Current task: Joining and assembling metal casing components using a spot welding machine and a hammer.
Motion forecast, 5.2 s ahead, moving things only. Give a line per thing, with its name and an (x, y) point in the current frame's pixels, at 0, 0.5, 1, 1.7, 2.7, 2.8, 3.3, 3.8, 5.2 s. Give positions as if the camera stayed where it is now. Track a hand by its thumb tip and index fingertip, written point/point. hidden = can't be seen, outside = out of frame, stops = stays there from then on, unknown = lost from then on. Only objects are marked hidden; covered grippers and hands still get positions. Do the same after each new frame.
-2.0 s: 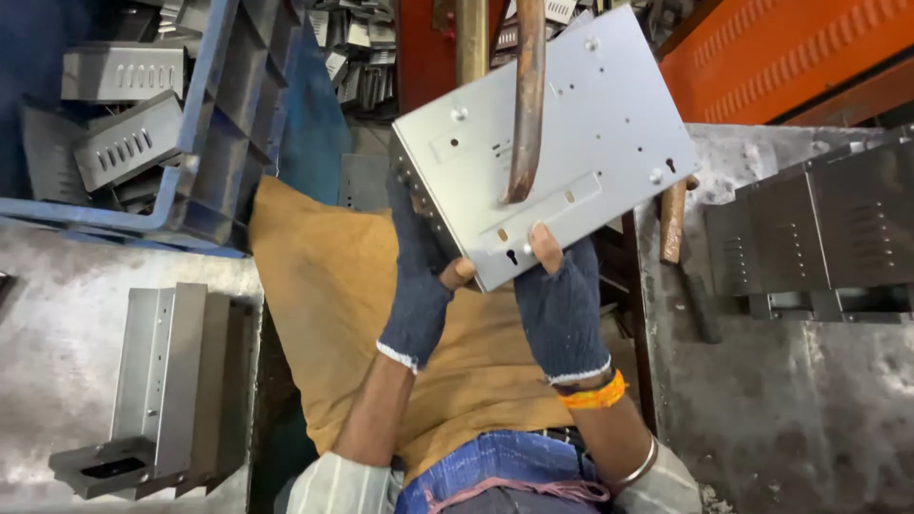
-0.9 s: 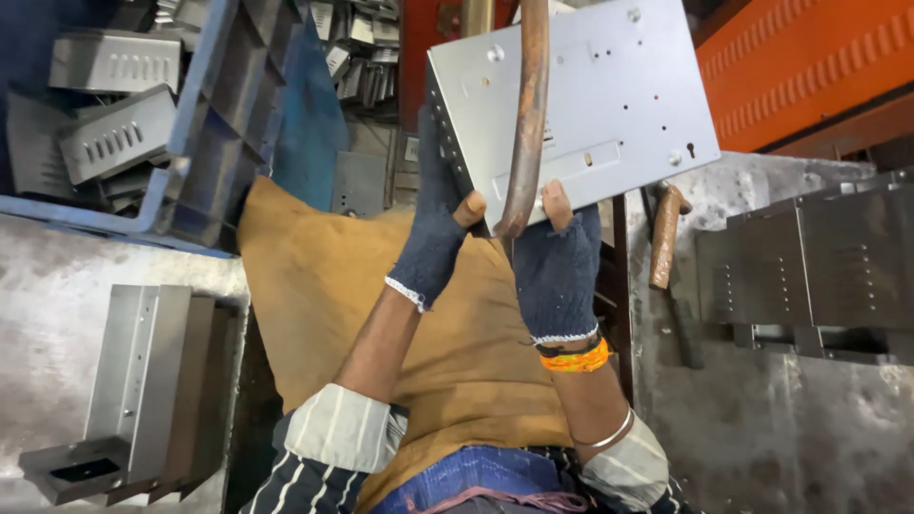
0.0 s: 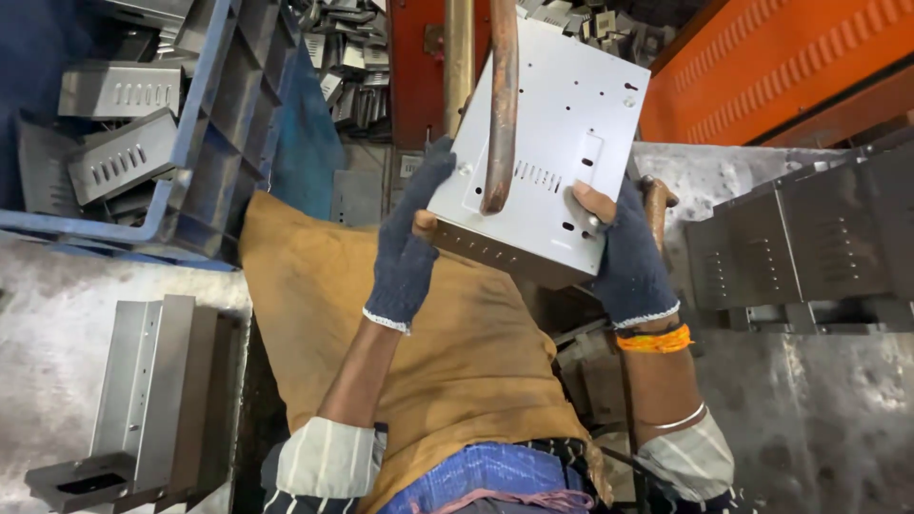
perforated grey metal casing: (540, 154) (557, 138) (556, 135) (541, 107) (491, 113) (474, 109) (447, 91) (549, 115) (587, 162)
left hand: (427, 213)/(448, 158) (451, 203)/(468, 171) (445, 220)/(468, 176) (491, 223)/(466, 170) (403, 231)/(407, 220) (388, 222)/(395, 221) (359, 224)/(361, 205) (517, 267)/(452, 191) (481, 230)/(453, 139)
right hand: (581, 190)/(573, 161) (575, 185)/(585, 159) (575, 186)/(585, 151) (586, 130)/(577, 101) (538, 151)/(533, 114) (521, 148)/(529, 100) (508, 123)/(505, 94) (604, 141)/(585, 105) (517, 180)/(537, 198)

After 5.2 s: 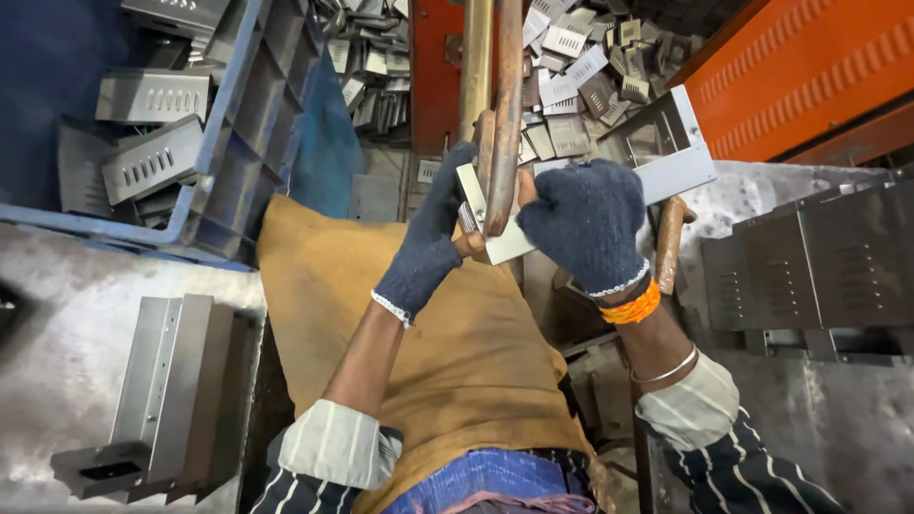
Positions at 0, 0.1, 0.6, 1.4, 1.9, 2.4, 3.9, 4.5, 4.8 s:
perforated grey metal casing: (600, 174) (598, 174) (596, 172) (447, 278) (390, 145) (398, 142) outside outside outside
left hand: (489, 240)/(464, 147) (487, 241)/(464, 150) (486, 218)/(469, 146) (444, 242)/(423, 277) (475, 175)/(430, 182) (481, 170)/(450, 180) (771, 339)/(809, 302) (679, 299)/(684, 271) (461, 258)/(455, 231)
right hand: (527, 191)/(548, 209) (523, 190)/(545, 209) (524, 188)/(535, 194) (605, 247)/(605, 230) (491, 235)/(528, 160) (503, 230)/(537, 159) outside outside (498, 282)/(492, 263)

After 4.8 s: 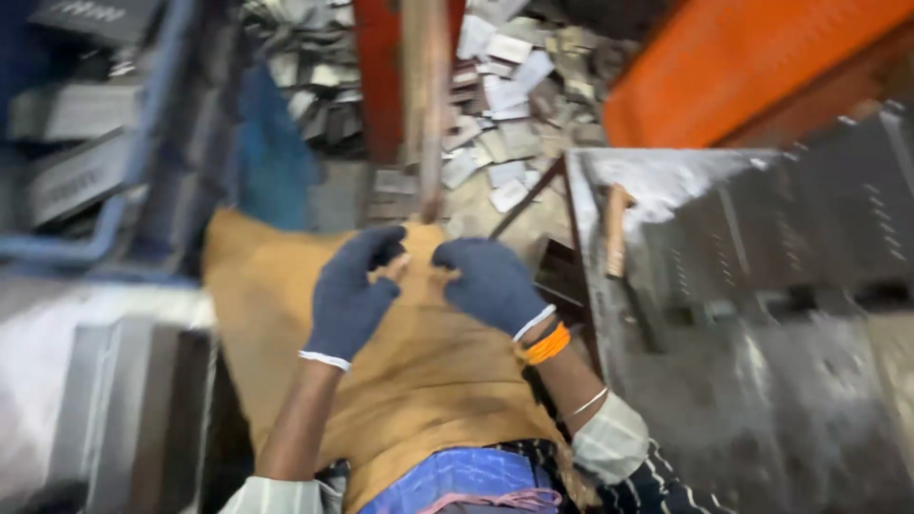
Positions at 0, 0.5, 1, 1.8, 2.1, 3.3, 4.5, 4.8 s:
perforated grey metal casing: (103, 414) (83, 420) outside (244, 184) (237, 197) (340, 126) (416, 169) (423, 168)
small louvered metal end panel: (79, 178) (79, 178) (79, 178) (140, 165) outside (253, 300) (368, 244) (368, 234)
left hand: (405, 259)/(397, 233) (148, 423)/(88, 409) outside (120, 194)/(114, 178) outside (210, 313)/(258, 256) (326, 231)/(373, 239) (327, 214)/(374, 215)
right hand: (446, 281)/(439, 263) (249, 380)/(240, 359) (211, 303)/(206, 268) (330, 252)/(355, 235) (313, 268)/(347, 256) (407, 223)/(461, 183) (442, 242)/(453, 213) (437, 236)/(445, 209)

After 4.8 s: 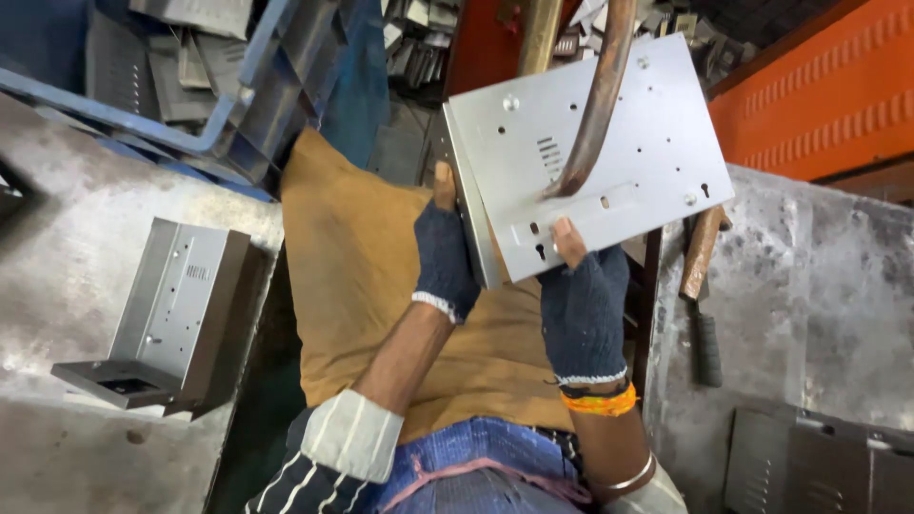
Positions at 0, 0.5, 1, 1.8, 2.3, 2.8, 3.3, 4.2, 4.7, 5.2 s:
perforated grey metal casing: (588, 154) (596, 152) (626, 116) (637, 110) (613, 154) (642, 153) (652, 139) (649, 107) (613, 107) (565, 105)
small louvered metal end panel: (466, 200) (470, 193) (498, 143) (501, 133) (528, 260) (574, 263) (591, 260) hidden hidden hidden
left hand: (438, 171)/(479, 182) (464, 191)/(470, 174) (536, 203)/(482, 119) (540, 201)/(488, 110) (466, 181)/(466, 131) (513, 220)/(541, 174) (522, 222)/(548, 177) (573, 238)/(556, 170) (516, 228)/(499, 168) (457, 206)/(451, 168)
right hand: (565, 228)/(573, 199) (576, 235)/(595, 203) (609, 190)/(610, 156) (605, 182)/(615, 145) (645, 225)/(627, 182) (688, 196)/(674, 166) (686, 190)/(686, 148) (707, 149)/(684, 116) (664, 150)/(656, 107) (621, 152)/(622, 106)

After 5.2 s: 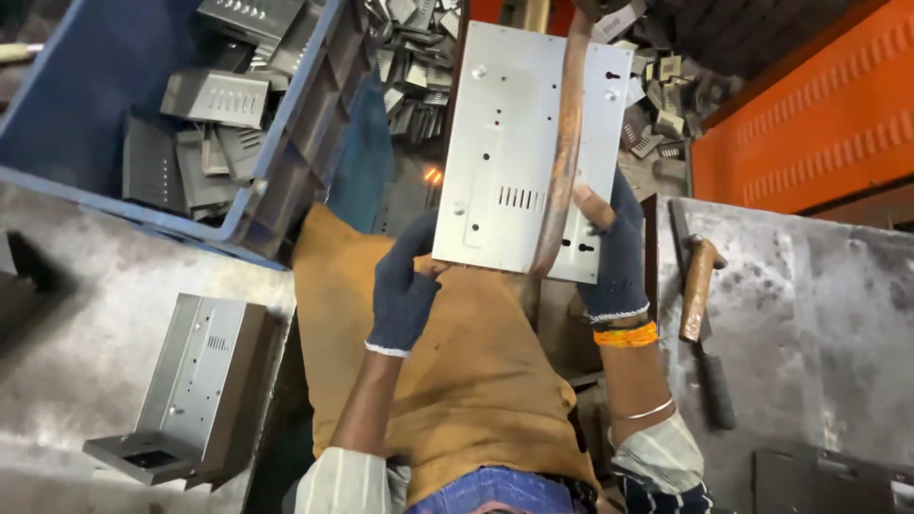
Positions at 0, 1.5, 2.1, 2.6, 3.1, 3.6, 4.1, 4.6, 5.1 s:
perforated grey metal casing: (531, 154) (613, 220) (623, 217) (629, 214) (484, 325) (451, 289) (434, 172) (437, 169) (444, 163)
small louvered metal end panel: hidden (494, 221) (499, 232) (506, 213) (452, 321) (530, 317) (546, 232) (552, 226) (558, 209)
left hand: (443, 250)/(437, 216) (518, 261)/(488, 167) (513, 275)/(503, 180) (459, 211)/(509, 157) (383, 305)/(393, 274) (477, 278)/(433, 298) (500, 196)/(465, 199) (496, 188)/(467, 192) (500, 183)/(478, 180)
right hand: (584, 192)/(583, 151) (569, 198)/(596, 232) (569, 213)/(596, 242) (576, 210)/(605, 231) (568, 300)/(558, 336) (695, 282)/(647, 230) (526, 267)/(557, 198) (522, 261)/(562, 193) (571, 230)/(570, 180)

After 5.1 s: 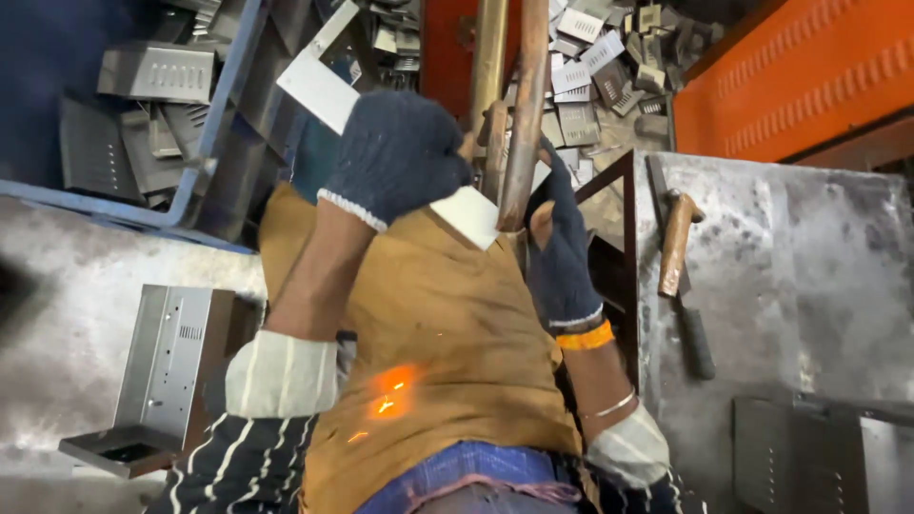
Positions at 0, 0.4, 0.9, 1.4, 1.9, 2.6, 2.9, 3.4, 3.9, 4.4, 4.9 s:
perforated grey metal casing: (403, 140) (408, 143) (424, 277) (659, 344) (797, 264) (765, 257) stops
perforated grey metal casing: (164, 374) (164, 374) (164, 374) (164, 374) (164, 374) (167, 381) (171, 368) (160, 244) (338, 174) (348, 180) (334, 173)
small louvered metal end panel: (534, 180) (534, 186) (531, 277) hidden hidden (734, 260) stops
small louvered metal end panel: (157, 74) (157, 74) (157, 74) (157, 74) (157, 74) (157, 74) (157, 74) (157, 74) (183, 73) (191, 111) (22, 49)
left hand: (466, 158)/(443, 156) (467, 164)/(448, 160) (482, 253)/(457, 282) (718, 424)/(714, 381) (645, 351)/(650, 316) (251, 342)/(207, 316) (209, 387)/(169, 373) (83, 308)/outside (178, 107)/(180, 70) (186, 133)/(186, 133) (37, 77)/(10, 75)
right hand: (543, 204)/(542, 150) (524, 218)/(551, 152) (547, 316)/(556, 219) (850, 312)/(795, 330) (724, 238)/(765, 230) (358, 328)/(369, 325) (296, 377)/(298, 360) (311, 287)/(301, 247) (381, 247)/(413, 236) (390, 255)/(425, 245) (382, 262)/(415, 254)

